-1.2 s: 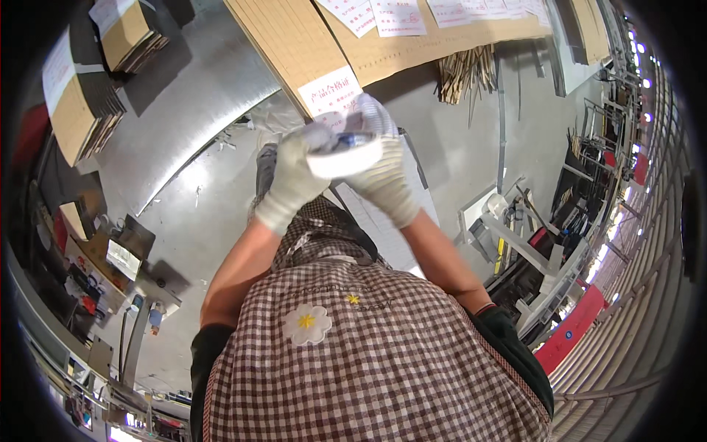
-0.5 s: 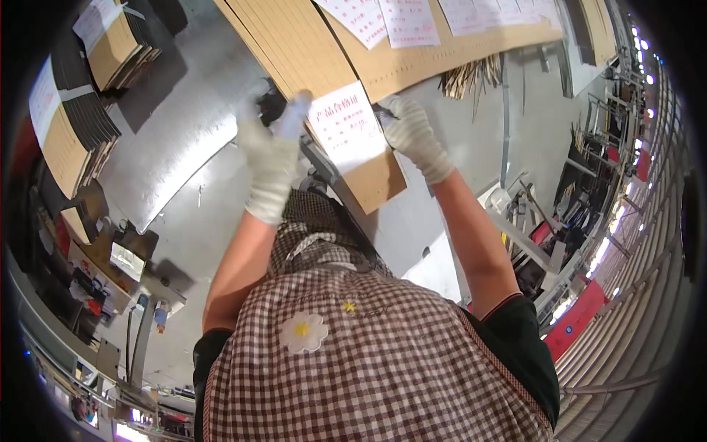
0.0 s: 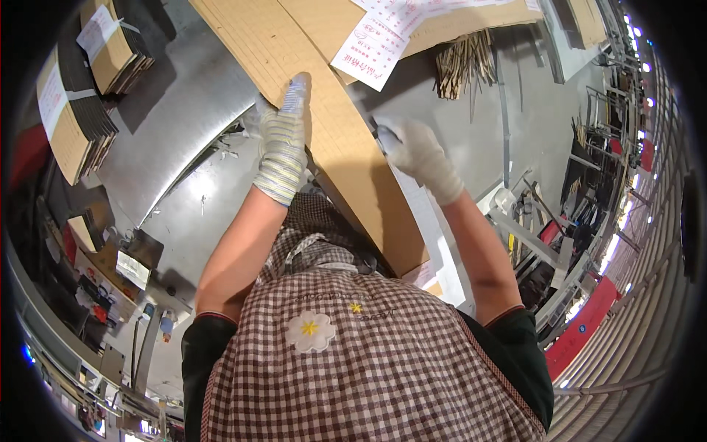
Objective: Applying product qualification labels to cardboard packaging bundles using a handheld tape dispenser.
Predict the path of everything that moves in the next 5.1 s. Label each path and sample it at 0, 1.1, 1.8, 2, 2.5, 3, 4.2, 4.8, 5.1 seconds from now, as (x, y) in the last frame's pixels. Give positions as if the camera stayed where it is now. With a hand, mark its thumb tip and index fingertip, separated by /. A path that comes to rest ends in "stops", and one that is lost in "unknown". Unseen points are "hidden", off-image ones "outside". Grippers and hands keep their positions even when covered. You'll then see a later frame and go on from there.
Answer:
white tape roll: hidden hidden (324, 163) (334, 170) hidden hidden hidden (345, 158) (347, 172)
long bundle of cardboard strips: (315, 110) (282, 99) (282, 99) (282, 99) (335, 118) (342, 167) (363, 245) stops
left hand: (298, 78)/(284, 74) (318, 162)/(312, 124) (324, 169)/(314, 171) (337, 152)/(325, 136) (350, 148)/(321, 114) (297, 95)/(294, 87) (291, 151)/(295, 135) (340, 165)/(329, 165) (354, 163)/(354, 140)
right hand: (380, 130)/(374, 122) (369, 112)/(368, 109) (317, 176)/(351, 114) (320, 205)/(325, 148) (381, 131)/(379, 125) (369, 133)/(358, 118) (352, 157)/(370, 122) (317, 175)/(357, 124) (335, 180)/(346, 157)

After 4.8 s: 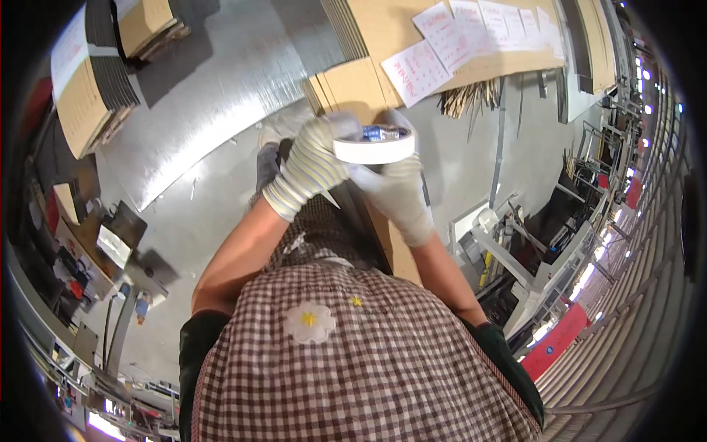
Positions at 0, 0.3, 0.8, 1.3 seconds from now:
long bundle of cardboard strips: (391, 230) (391, 230) (391, 230) (456, 336)
left hand: (366, 151)/(355, 149) (380, 151)/(383, 128) (408, 200)/(431, 160) (469, 334)/(490, 324)
right hand: (346, 155)/(389, 113) (363, 162)/(376, 142) (437, 135)/(438, 127) (523, 370)/(532, 364)

